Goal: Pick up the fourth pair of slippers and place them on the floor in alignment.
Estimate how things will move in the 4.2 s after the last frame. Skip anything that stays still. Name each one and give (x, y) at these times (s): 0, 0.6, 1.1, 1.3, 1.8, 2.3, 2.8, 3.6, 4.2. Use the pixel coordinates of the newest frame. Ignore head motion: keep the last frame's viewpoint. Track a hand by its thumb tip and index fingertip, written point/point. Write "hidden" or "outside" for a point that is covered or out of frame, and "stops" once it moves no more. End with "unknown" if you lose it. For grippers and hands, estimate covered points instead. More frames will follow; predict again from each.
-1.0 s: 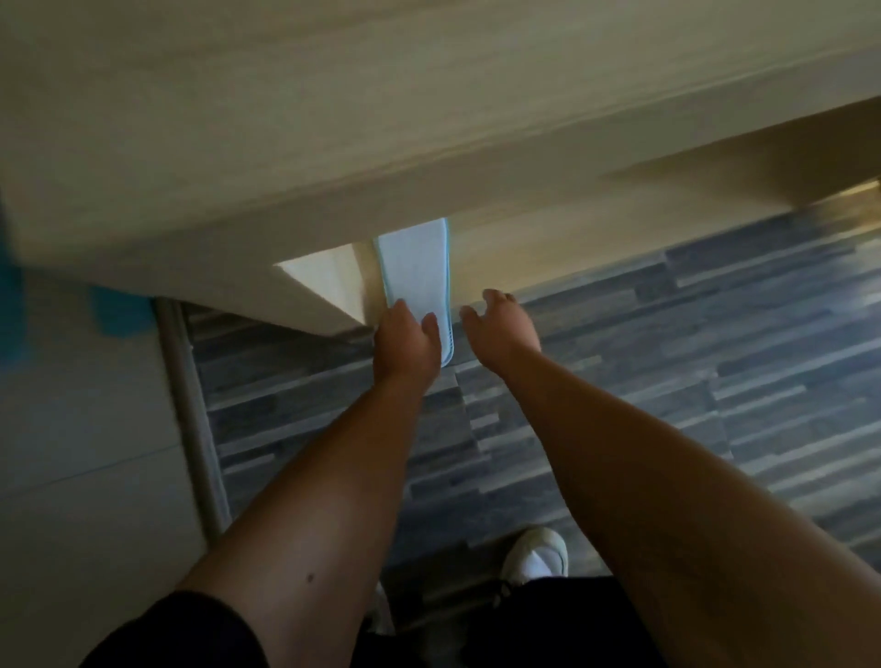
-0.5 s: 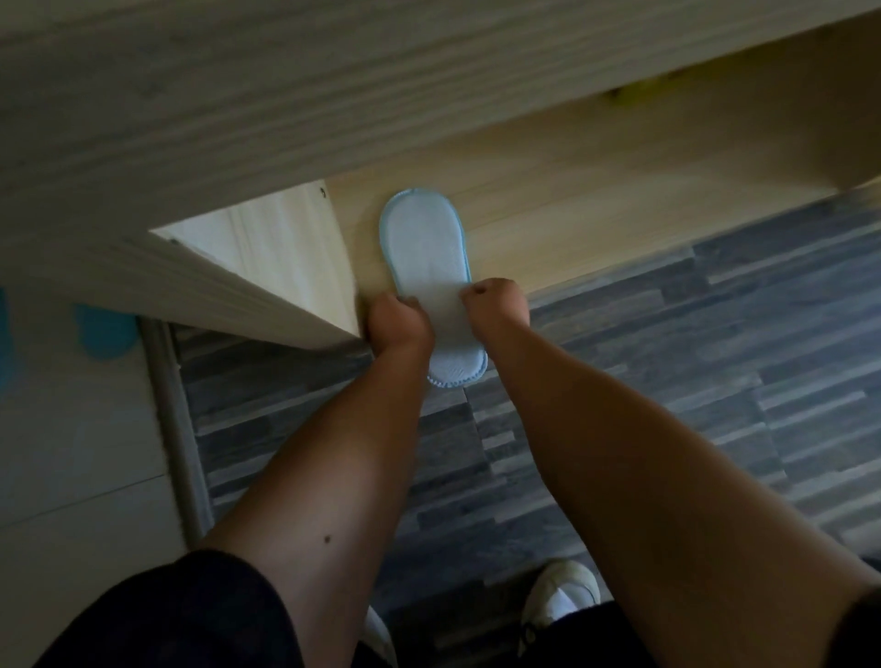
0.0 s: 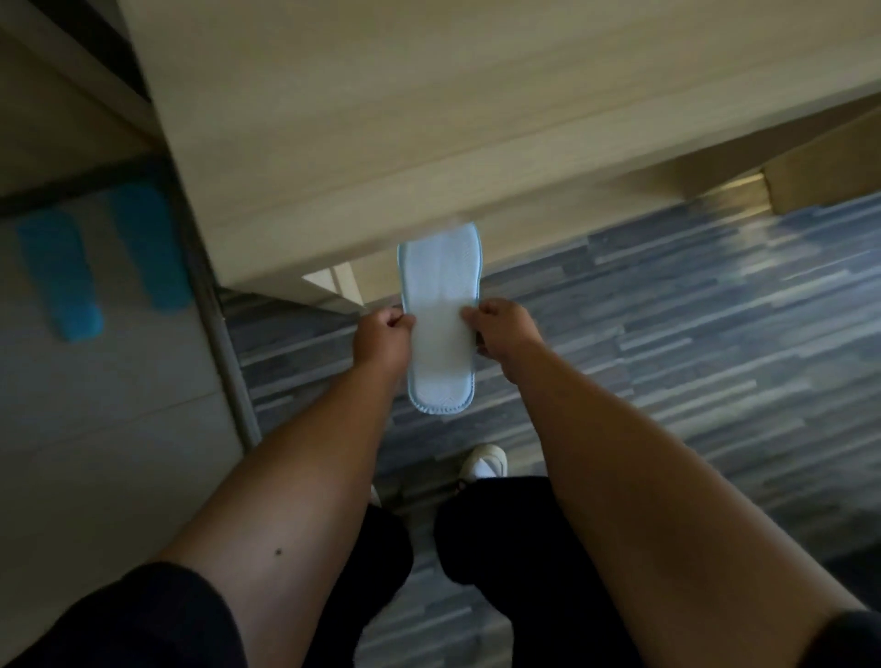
blue slipper with white sole: (440, 314) (385, 455) outside outside outside outside outside outside outside
left hand: (412, 314)/(412, 316) (319, 441)/(329, 439) outside outside outside outside outside outside outside
right hand: (462, 310)/(464, 319) (442, 424)/(451, 440) outside outside outside outside outside outside outside

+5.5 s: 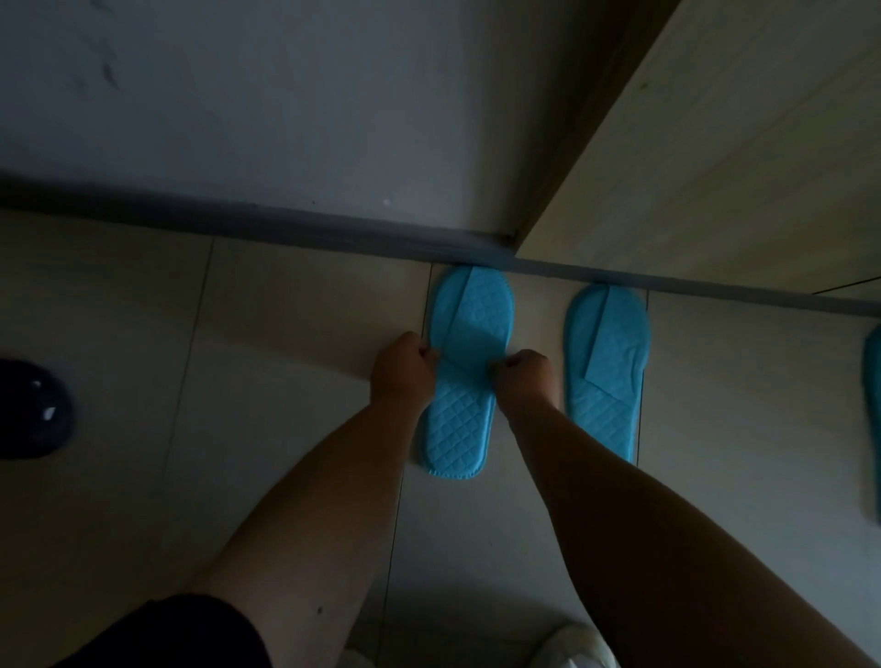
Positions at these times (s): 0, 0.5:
left hand: (433, 347)/(424, 360) (424, 345)/(405, 349)
right hand: (497, 361)/(500, 368) (511, 343)/(530, 352)

